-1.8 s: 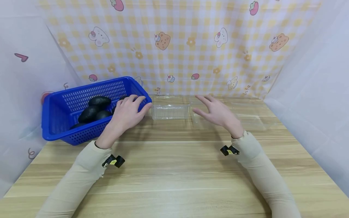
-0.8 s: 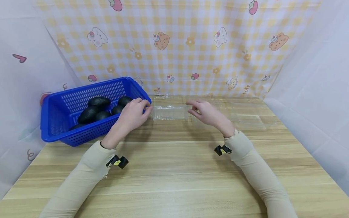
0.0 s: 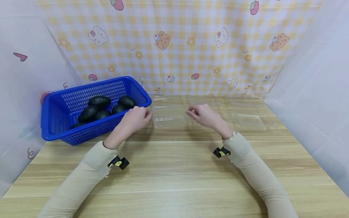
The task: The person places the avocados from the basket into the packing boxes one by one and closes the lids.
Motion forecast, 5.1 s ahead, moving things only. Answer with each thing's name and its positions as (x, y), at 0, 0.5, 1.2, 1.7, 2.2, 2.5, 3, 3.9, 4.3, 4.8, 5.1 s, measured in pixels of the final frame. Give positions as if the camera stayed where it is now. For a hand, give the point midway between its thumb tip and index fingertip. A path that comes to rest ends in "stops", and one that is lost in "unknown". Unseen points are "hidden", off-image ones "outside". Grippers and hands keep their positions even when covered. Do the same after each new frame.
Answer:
clear plastic clamshell box: (170, 112) (169, 114) (167, 117) (167, 120) (168, 123) (169, 125) (169, 127) (172, 133) stops
left hand: (146, 116) (144, 120) (143, 125) (144, 125) (146, 126) (147, 126) (146, 131) (148, 136) (148, 132) (142, 114) (133, 105)
right hand: (186, 114) (185, 115) (183, 128) (184, 131) (186, 134) (188, 132) (187, 133) (193, 138) stops

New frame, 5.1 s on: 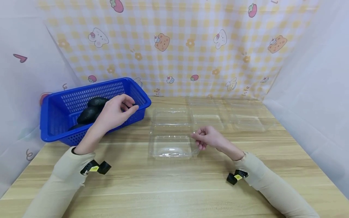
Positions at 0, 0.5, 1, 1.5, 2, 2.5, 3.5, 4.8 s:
dark green avocado: (118, 110) (118, 110) (118, 110) (118, 110) (118, 110) (123, 109) (122, 108) (124, 97)
left hand: (133, 106) (126, 100) (121, 98) (119, 102) (119, 107) (117, 108) (119, 109) (126, 93)

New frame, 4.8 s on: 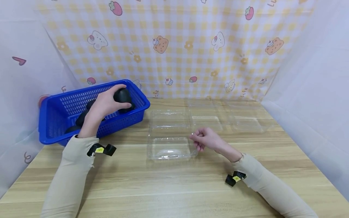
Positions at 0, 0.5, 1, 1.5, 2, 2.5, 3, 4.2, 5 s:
dark green avocado: (123, 98) (136, 104) (152, 115) (161, 125) (167, 133) (172, 140) (177, 142) (180, 144) (175, 144)
left hand: (125, 94) (139, 101) (154, 111) (164, 123) (171, 132) (176, 139) (180, 140) (173, 138) (168, 130)

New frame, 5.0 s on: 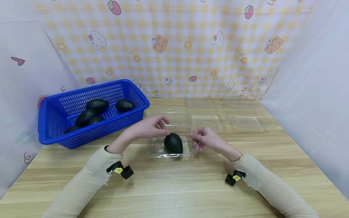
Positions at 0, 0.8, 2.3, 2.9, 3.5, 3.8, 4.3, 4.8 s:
left hand: (167, 129) (152, 112) (113, 104) (103, 107) (98, 115) (96, 119) (96, 119) (99, 115)

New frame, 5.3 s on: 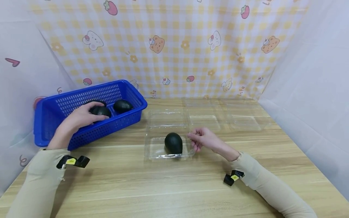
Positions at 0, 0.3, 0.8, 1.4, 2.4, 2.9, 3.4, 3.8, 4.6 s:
dark green avocado: (100, 113) (101, 111) (101, 108) (109, 109) (124, 115) (138, 124) (150, 130) (156, 135) (160, 142)
left hand: (102, 111) (101, 107) (102, 102) (112, 103) (126, 111) (142, 121) (153, 129) (159, 134) (164, 141)

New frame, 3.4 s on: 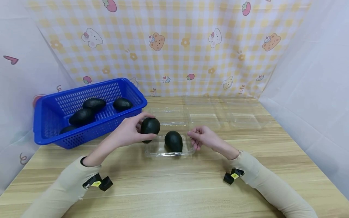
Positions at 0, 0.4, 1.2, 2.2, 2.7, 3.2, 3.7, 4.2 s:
dark green avocado: (150, 129) (156, 133) (160, 140) (160, 144) (160, 147) (160, 150) (155, 148) (155, 148)
left hand: (153, 128) (159, 133) (164, 140) (164, 141) (162, 141) (160, 140) (155, 134) (145, 129)

